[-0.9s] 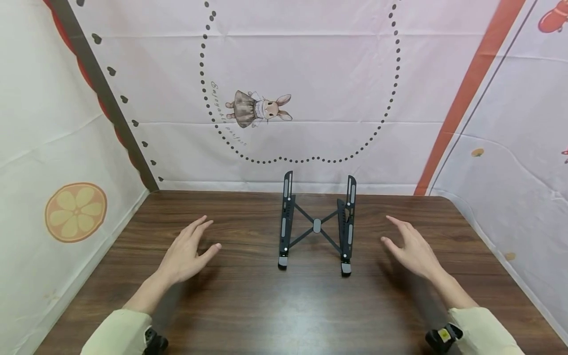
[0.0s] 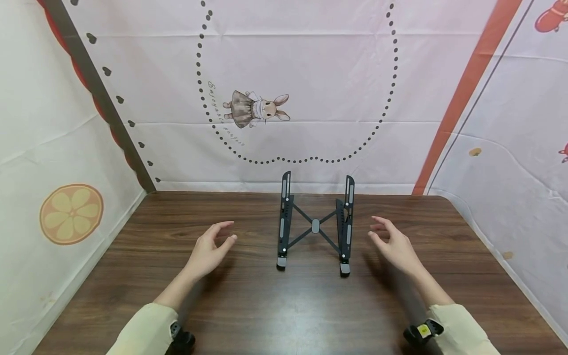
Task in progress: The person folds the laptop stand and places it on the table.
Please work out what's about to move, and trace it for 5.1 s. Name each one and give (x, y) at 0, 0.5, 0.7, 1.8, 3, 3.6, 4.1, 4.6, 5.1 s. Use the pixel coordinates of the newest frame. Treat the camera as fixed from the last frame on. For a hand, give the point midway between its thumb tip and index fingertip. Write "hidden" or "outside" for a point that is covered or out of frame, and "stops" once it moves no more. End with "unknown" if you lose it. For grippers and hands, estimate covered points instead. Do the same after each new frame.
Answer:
black folding laptop stand: (315, 226) (315, 226) (315, 226) (315, 226) (309, 226) (301, 227) stops
left hand: (230, 231) (249, 230) (255, 229) (279, 228) (272, 231) (264, 233) stops
right hand: (369, 226) (358, 224) (355, 224) (347, 230) (340, 230) (332, 230) stops

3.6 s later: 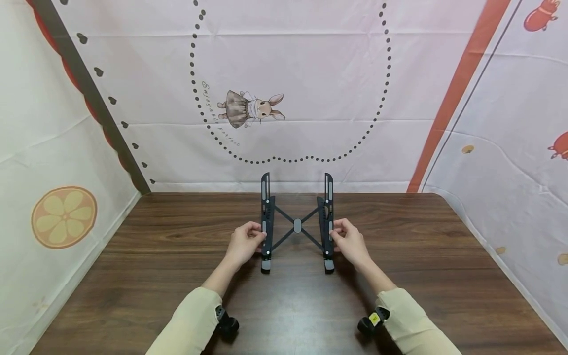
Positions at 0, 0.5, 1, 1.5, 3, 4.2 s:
right hand: (328, 229) (324, 230) (323, 230) (323, 230) (320, 229) (314, 228)

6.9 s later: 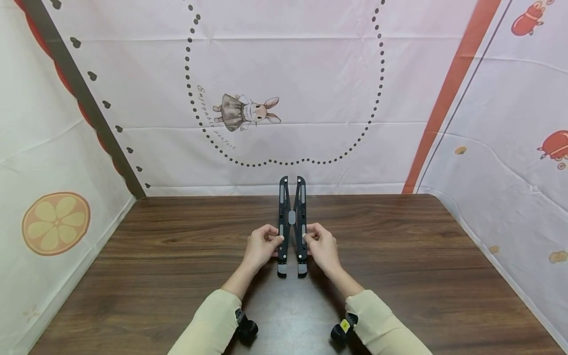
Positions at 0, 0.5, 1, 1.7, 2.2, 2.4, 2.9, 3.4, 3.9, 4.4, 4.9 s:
left hand: (278, 237) (280, 237) (283, 237) (286, 237) (286, 237) (286, 237) (285, 237) (288, 253) (293, 261) stops

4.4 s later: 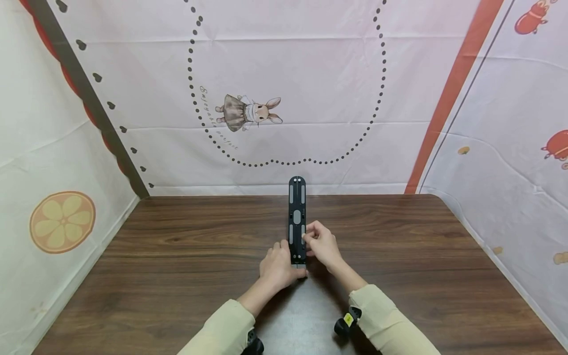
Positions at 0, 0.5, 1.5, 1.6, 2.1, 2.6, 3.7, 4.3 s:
left hand: (294, 260) (291, 261) (276, 259) (275, 259) (269, 257) (266, 255) (262, 251) (260, 254)
right hand: (300, 234) (300, 235) (294, 236) (293, 237) (298, 233) (315, 215) (323, 198) (322, 202)

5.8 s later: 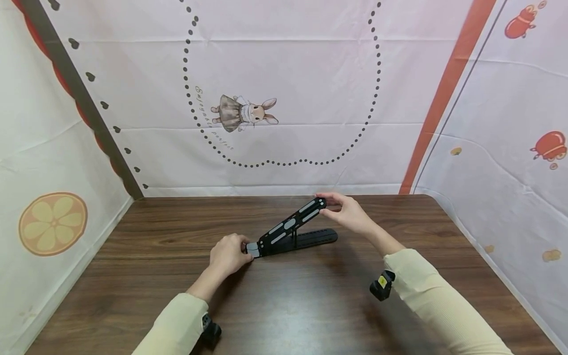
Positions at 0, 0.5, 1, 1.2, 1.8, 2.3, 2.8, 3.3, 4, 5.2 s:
left hand: (247, 251) (244, 245) (241, 238) (240, 234) (245, 230) (260, 229) (264, 228) (264, 226) stops
right hand: (315, 203) (313, 203) (310, 204) (309, 205) (308, 204) (308, 204) (308, 204) (308, 204) (309, 203) (321, 238)

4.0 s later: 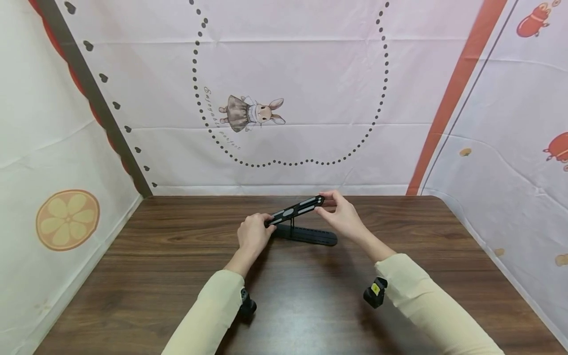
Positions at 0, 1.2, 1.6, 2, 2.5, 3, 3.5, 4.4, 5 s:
left hand: (271, 222) (272, 221) (272, 221) (271, 222) (272, 222) (274, 222) (277, 220) (280, 220) (283, 220)
right hand: (315, 202) (327, 238) (327, 239) (326, 244) (328, 252) (329, 257) (328, 261) (327, 273) (320, 276)

